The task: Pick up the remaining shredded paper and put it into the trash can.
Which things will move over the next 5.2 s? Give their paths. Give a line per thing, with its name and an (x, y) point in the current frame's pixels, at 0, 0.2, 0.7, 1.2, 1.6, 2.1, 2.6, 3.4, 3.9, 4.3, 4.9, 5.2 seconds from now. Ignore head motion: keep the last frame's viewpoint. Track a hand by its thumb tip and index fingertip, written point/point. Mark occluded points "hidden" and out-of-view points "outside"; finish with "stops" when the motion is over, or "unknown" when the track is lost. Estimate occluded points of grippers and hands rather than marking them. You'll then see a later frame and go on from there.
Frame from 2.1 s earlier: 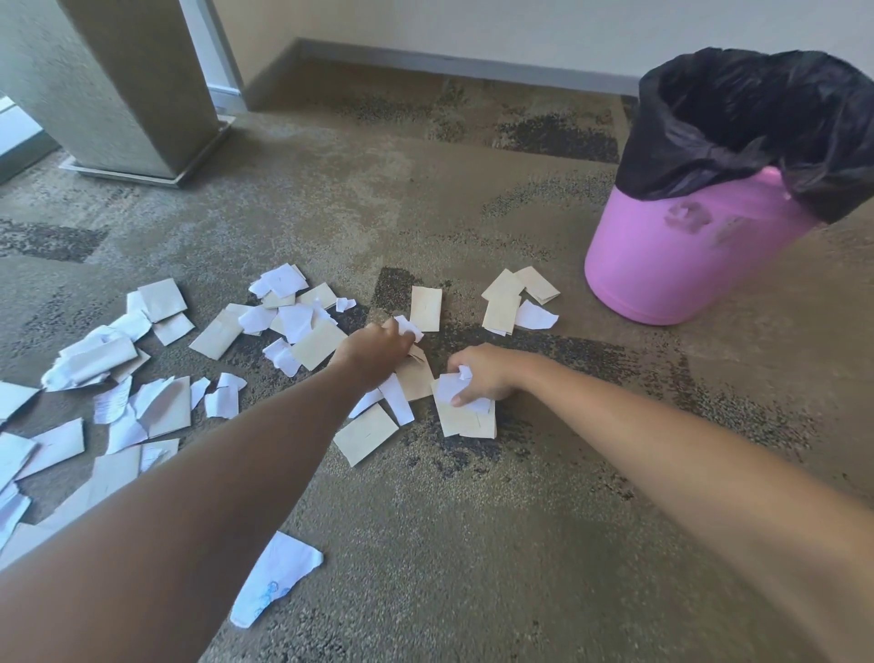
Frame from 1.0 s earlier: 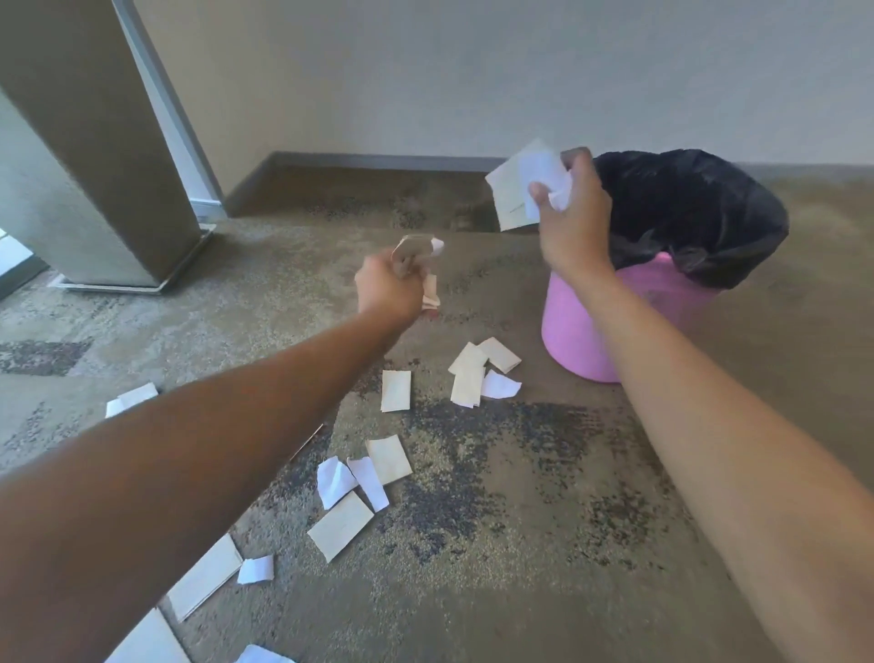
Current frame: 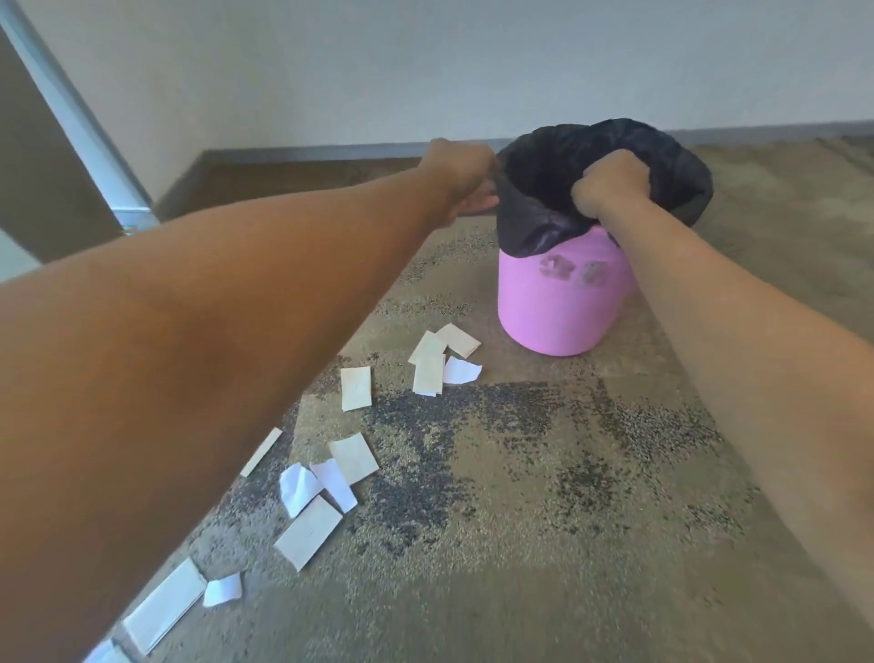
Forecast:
bunch of beige and white paper scraps: (324, 492) (324, 492) (324, 492) (324, 492) (312, 506) (304, 516) (306, 525) (323, 526) (320, 467) (264, 457) (247, 446) (245, 459)
white paper scrap bunched with card: outside outside outside outside outside outside (216, 649) (180, 627) (177, 618) (176, 600) (92, 575) (130, 543)
left hand: (498, 171)/(497, 169) (438, 241)/(434, 238) (333, 543)/(312, 518) outside/(227, 593) outside/(218, 610) outside (235, 644)/(234, 627) (198, 638)/(144, 585) (175, 657)/(156, 608) (189, 586)/(172, 590) (131, 540)/(106, 553) (159, 518)/(131, 531)
right hand: (586, 191)/(597, 174) (565, 173)/(549, 157) (367, 330)/(358, 317) (288, 526)/(310, 435) (273, 617)/(272, 492) (290, 565)/(283, 521) (298, 550)/(282, 523) (309, 521)/(289, 536) (291, 485)/(294, 480) (249, 456)/(227, 455) (242, 469)/(238, 437) (244, 477)/(241, 460)

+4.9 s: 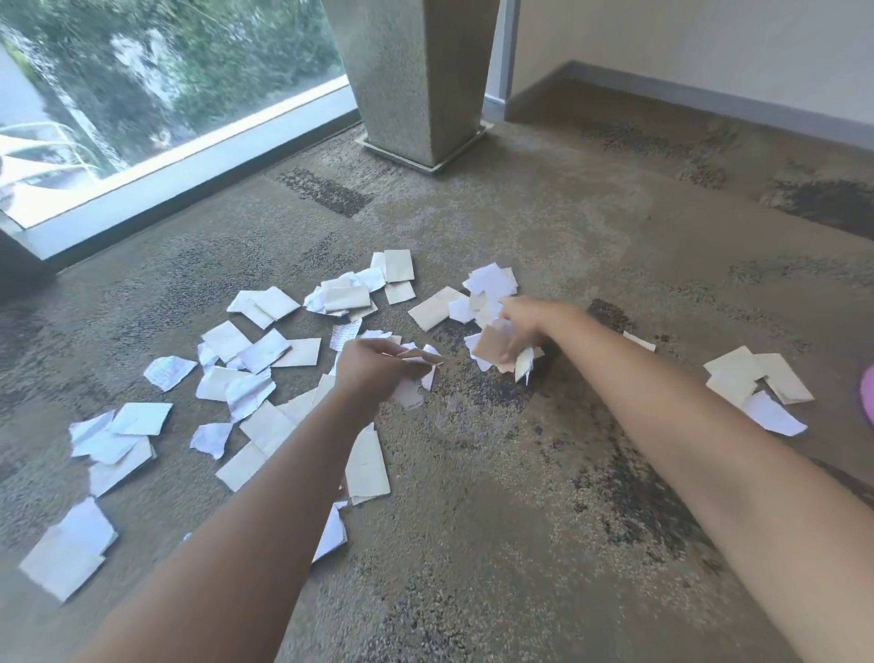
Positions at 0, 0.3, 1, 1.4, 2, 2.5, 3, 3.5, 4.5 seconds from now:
bunch of beige and white paper scraps: (501, 347) (502, 357) (680, 213) outside outside hidden hidden hidden hidden
white paper scrap bunched with card: (412, 376) (439, 369) (597, 286) outside outside hidden hidden hidden hidden
beige rectangular card piece: (639, 342) (639, 342) (639, 342) (639, 342) (639, 342) (639, 342) (639, 342) (639, 342) (622, 367)
bunch of beige card pieces: (751, 376) (751, 376) (751, 376) (751, 376) (751, 376) (751, 376) (751, 376) (751, 376) (714, 421)
left hand: (434, 367)/(421, 366) (455, 364)/(433, 360) (597, 278)/(575, 282) outside/(828, 187) outside outside (723, 245)/(698, 241) (667, 385)/(647, 329) (631, 371)/(626, 349)
right hand: (503, 365)/(509, 337) (507, 373)/(514, 358) (681, 241)/(691, 224) outside outside outside (764, 320)/(770, 304) (728, 403)/(728, 327) (728, 445)/(722, 401)

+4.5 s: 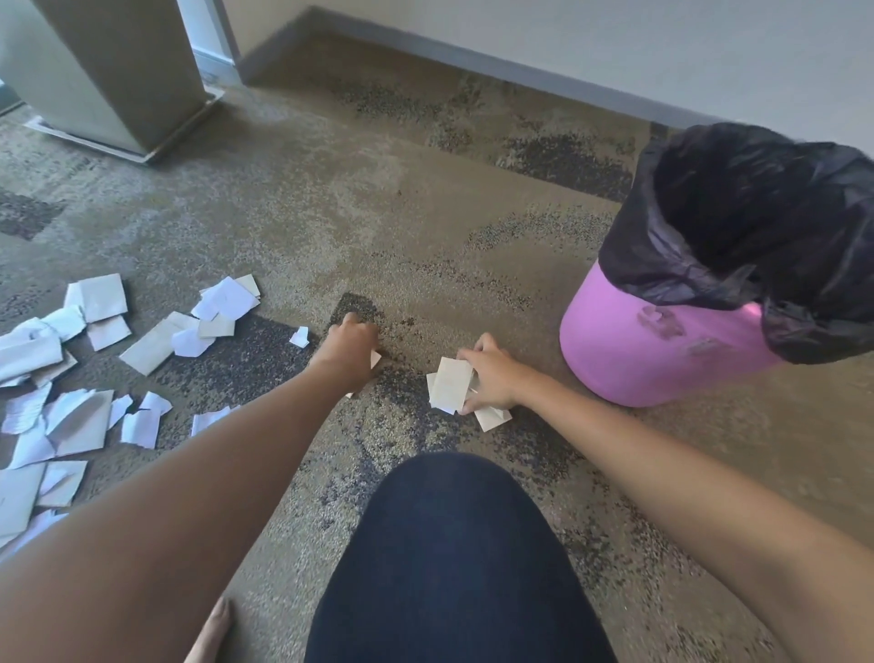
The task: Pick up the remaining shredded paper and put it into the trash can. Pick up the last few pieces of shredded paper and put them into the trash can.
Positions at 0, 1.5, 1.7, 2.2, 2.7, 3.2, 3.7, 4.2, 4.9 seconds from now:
beige rectangular card piece: (370, 362) (759, 190) hidden hidden hidden hidden hidden hidden hidden
bunch of beige card pieces: (459, 390) (814, 188) hidden hidden hidden hidden hidden hidden hidden
handful of white scraps and beige cards: (493, 385) (493, 385) (493, 385) (493, 385) (487, 396) (471, 393) (301, 346) (290, 362) (214, 280)
handful of white paper scraps: (212, 420) (212, 420) (212, 420) (212, 420) (212, 420) (222, 421) (233, 410) (230, 419) (56, 416)
left hand: (375, 367)/(372, 343) (774, 162)/(767, 133) (704, 165)/(714, 148) (373, 304)/(370, 299) (264, 417)/(241, 356) (240, 441)/(225, 406) (238, 434)/(240, 383) (238, 426)/(240, 408) (82, 415)/(77, 416)
right hand: (461, 414)/(459, 372) (794, 224)/(825, 196) (766, 232)/(786, 197) (464, 372)/(458, 331) (504, 413)/(492, 387) (487, 405)/(479, 387) (322, 347)/(313, 356) (322, 337)/(306, 357) (214, 293)/(227, 281)

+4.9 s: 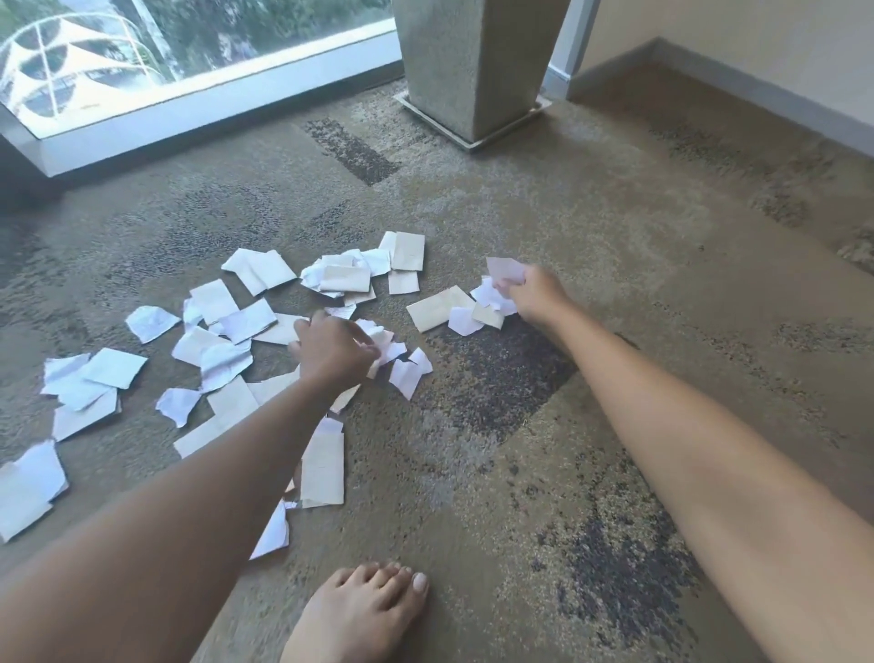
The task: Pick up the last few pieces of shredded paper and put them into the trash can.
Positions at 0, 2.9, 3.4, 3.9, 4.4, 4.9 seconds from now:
handful of white scraps and beige cards: (505, 273) (706, 279) outside outside hidden hidden
handful of white paper scraps: (378, 344) (624, 311) outside outside hidden hidden
left hand: (375, 347)/(370, 345) (654, 308)/(642, 290) outside outside outside (801, 195)/(804, 196)
right hand: (501, 285)/(510, 278) (672, 268)/(683, 258) outside outside outside outside

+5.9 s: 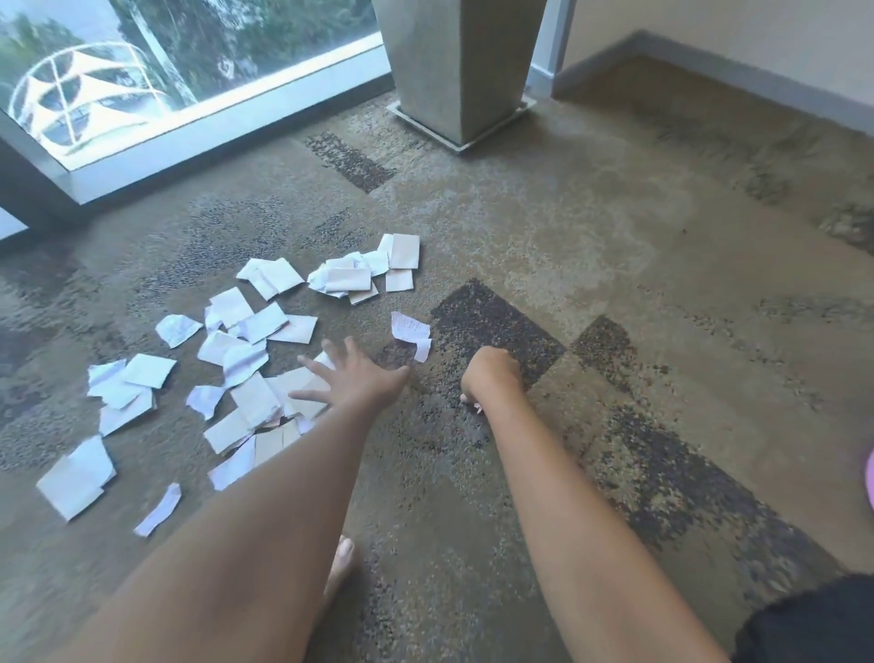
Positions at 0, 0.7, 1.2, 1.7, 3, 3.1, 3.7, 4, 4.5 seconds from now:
large bunch of paper and card scraps: (276, 417) (276, 417) (254, 455) (268, 456) (247, 465) (246, 470) (249, 495) (261, 476) (333, 370)
small handful of paper and card scraps: hidden hidden hidden hidden (214, 408) (208, 404) (212, 398) (211, 393) (253, 351)
left hand: (411, 367)/(346, 340) (315, 448)/(289, 383) (293, 520)/(286, 375) (286, 520)/(270, 412) (268, 452)/(249, 419) (283, 511)/(279, 492) (209, 412)/(179, 388) (192, 400)/(171, 366) (329, 555)/(342, 551)
right hand: (475, 388)/(490, 372) (303, 400)/(292, 371) (322, 495)/(278, 382) (326, 460)/(300, 395) (267, 453)/(263, 425) (261, 474)/(254, 437) (279, 523)/(265, 445) (289, 472)/(283, 435) (346, 367)/(365, 341)

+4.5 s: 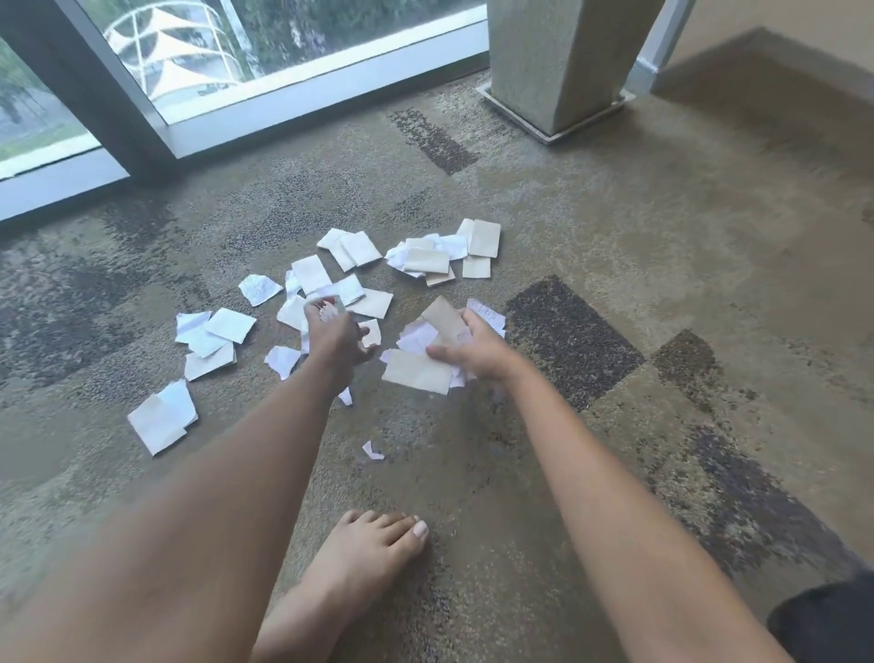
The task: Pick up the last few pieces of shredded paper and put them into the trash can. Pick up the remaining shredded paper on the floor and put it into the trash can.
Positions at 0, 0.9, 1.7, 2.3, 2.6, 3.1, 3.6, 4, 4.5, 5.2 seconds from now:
large bunch of paper and card scraps: (430, 349) (778, 223) outside hidden hidden hidden hidden hidden hidden hidden
small handful of paper and card scraps: (339, 319) (663, 220) outside hidden hidden hidden hidden hidden hidden hidden
left hand: (394, 525)/(403, 523) (690, 229)/(680, 214) outside outside outside (513, 277)/(506, 280) (424, 226)/(415, 223) (269, 380)/(254, 364) (311, 286)/(244, 279) (373, 314)/(339, 273)
right hand: (430, 346)/(447, 323) (780, 226)/(804, 223) unknown

